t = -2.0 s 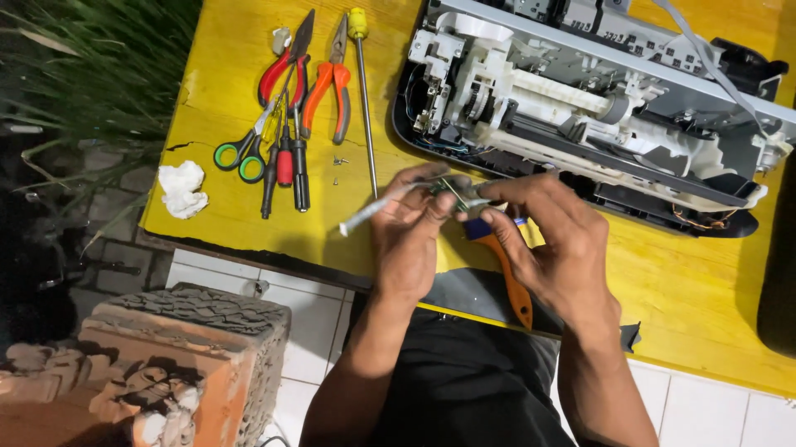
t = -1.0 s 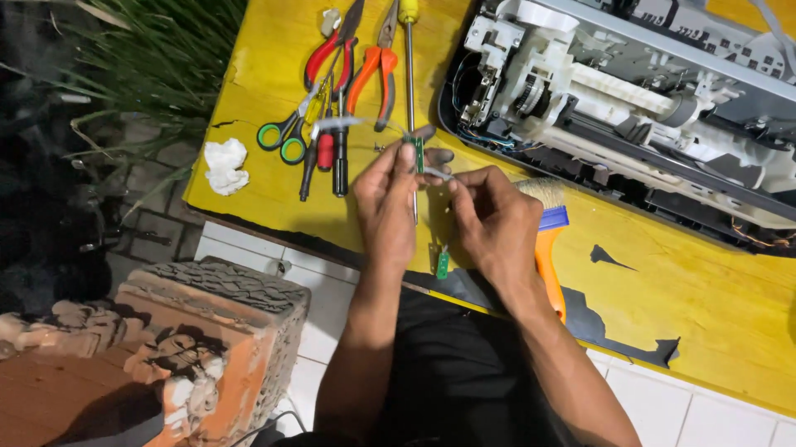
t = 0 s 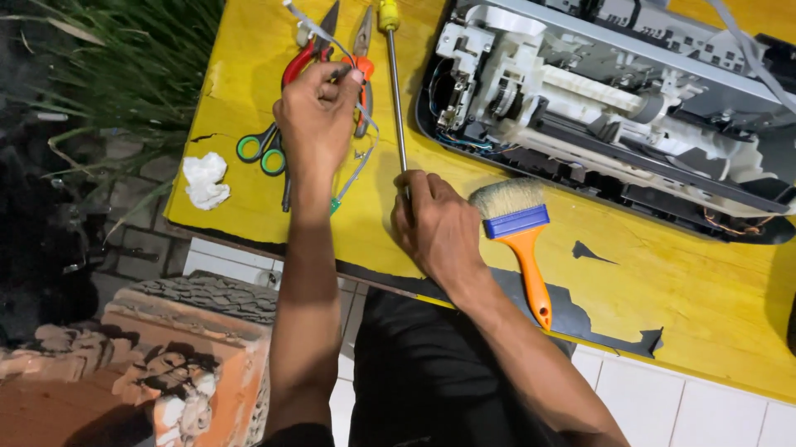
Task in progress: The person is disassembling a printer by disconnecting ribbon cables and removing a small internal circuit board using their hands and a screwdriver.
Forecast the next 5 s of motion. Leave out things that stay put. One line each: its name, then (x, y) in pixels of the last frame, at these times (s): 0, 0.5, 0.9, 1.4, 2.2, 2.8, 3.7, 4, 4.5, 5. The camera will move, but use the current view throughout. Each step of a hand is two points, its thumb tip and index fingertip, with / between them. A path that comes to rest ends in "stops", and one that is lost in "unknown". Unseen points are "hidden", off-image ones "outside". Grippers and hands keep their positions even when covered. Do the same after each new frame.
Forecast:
small green circuit board with attached cables: (347, 77) (350, 83) (352, 89) (359, 102) stops
long gray ribbon cable: (740, 40) (740, 40) (740, 40) (740, 40) (780, 22) outside (794, 147) outside outside (671, 201)
left hand: (357, 77)/(349, 71) (361, 83)/(348, 70) (363, 92)/(347, 67) (641, 103)/(648, 77) outside/(742, 17) outside outside outside outside (636, 336)/(663, 349)
right hand: (403, 197)/(405, 184) (402, 202)/(406, 196) (401, 210)/(402, 206) (569, 200)/(569, 201) (781, 53)/outside (767, 99)/outside outside outside outside outside

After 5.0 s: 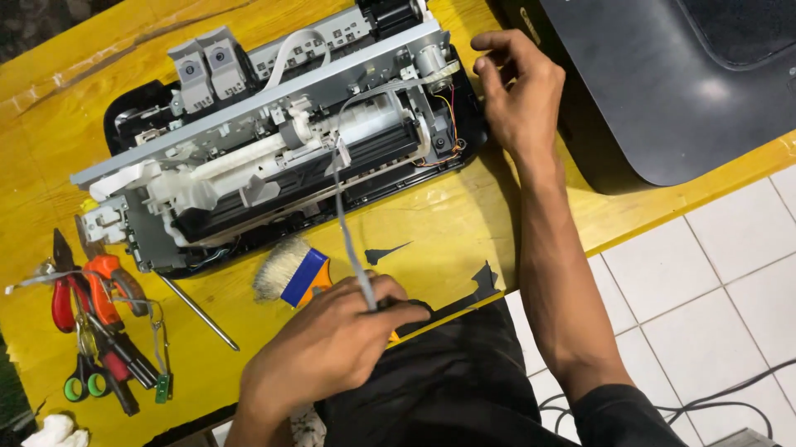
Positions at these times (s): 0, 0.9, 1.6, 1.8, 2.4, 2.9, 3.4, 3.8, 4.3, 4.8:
long gray ribbon cable: (340, 199) (309, 184) (314, 178) (315, 177) (305, 175) (265, 174) (259, 182) (260, 176) (238, 172) (238, 172)
left hand: (391, 327)/(426, 317) (283, 278)/(287, 240) (292, 278)/(294, 235) (295, 279)/(295, 237) (262, 271)/(266, 236) (219, 234)/(208, 216) (210, 250)/(196, 233) (268, 220)/(243, 210) (302, 190)/(307, 176) (315, 186)/(308, 179)
right hand: (481, 61)/(473, 45) (463, 80)/(467, 68) (463, 76)/(470, 72) (467, 78)/(469, 64) (472, 75)/(461, 37) (472, 67)/(455, 44) (478, 48)/(458, 40) (441, 60)/(444, 37) (356, 174)/(364, 151) (365, 172)/(373, 150)

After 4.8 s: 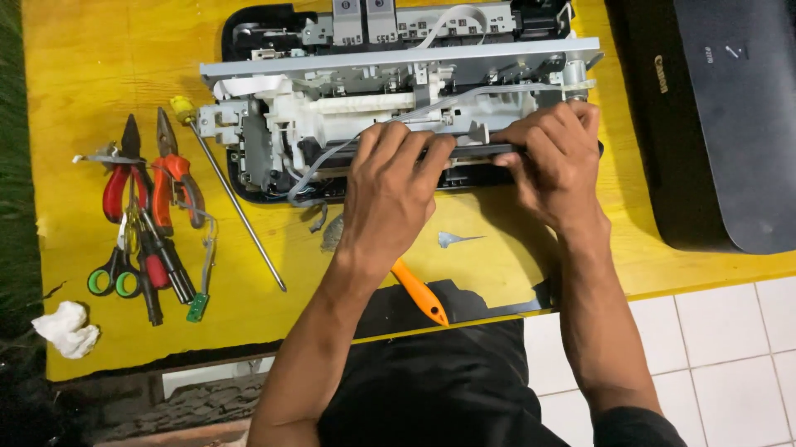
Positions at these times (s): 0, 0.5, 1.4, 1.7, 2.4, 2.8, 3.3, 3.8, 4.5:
long gray ribbon cable: (410, 114) (410, 114) (374, 112) (404, 106) (432, 138) (471, 178) (482, 188) (439, 196) (387, 222)
paintbrush with orange handle: (399, 269) (399, 269) (399, 269) (399, 269) (399, 269) (399, 269) (399, 269) (399, 269) (383, 253)
left hand: (444, 155)/(447, 146) (450, 154)/(450, 139) (461, 169)/(475, 150) (396, 136)/(395, 106) (411, 150)/(416, 142) (441, 172)/(457, 175) (431, 204)/(453, 201) (355, 207)/(379, 195) (345, 209)/(361, 203)
right hand: (497, 157)/(502, 140) (493, 164)/(496, 139) (438, 116)/(440, 106) (452, 114)/(458, 111) (513, 151)/(509, 137) (549, 190)/(547, 196) (533, 201)/(532, 193) (524, 198)/(522, 198) (394, 287)/(394, 250)

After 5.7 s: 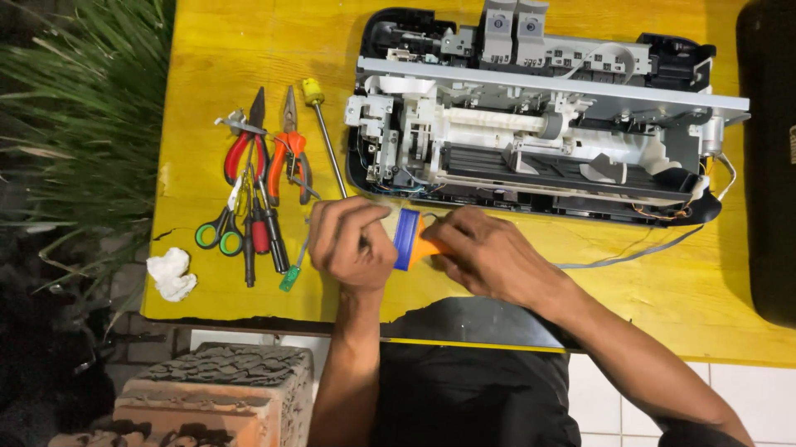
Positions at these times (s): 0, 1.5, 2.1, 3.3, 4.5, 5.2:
paintbrush with orange handle: (423, 242) (443, 252) (443, 252) (443, 252) (437, 248) (364, 222)
opened printer chassis: (537, 124) (536, 123) (540, 122) (565, 120) (546, 116) (546, 116)
left hand: (359, 205)/(389, 216) (373, 178)/(361, 163) (384, 182)/(374, 172) (422, 197)/(410, 184) (441, 256)/(461, 240) (387, 266)/(360, 241)
right hand: (435, 259)/(432, 245) (555, 260)/(619, 202) (539, 251)/(615, 200) (550, 228)/(605, 184) (464, 264)/(472, 240) (405, 282)/(402, 249)

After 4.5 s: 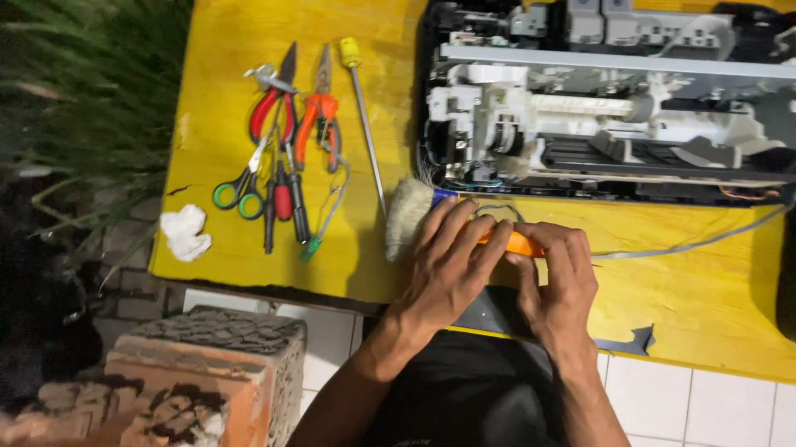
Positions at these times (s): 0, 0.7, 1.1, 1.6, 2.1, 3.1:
paintbrush with orange handle: (479, 232) (402, 197) (311, 181) (242, 166) (252, 173) (257, 174)
left hand: (484, 241)/(509, 226) (425, 246)/(397, 217) (322, 223)/(307, 196) (258, 211)/(233, 181) (268, 209)/(248, 182) (374, 235)/(370, 207)
right hand: (502, 251)/(515, 228) (437, 264)/(437, 230) (401, 272)/(390, 256) (359, 234)/(347, 208) (320, 213)/(295, 191) (371, 182)/(384, 169)

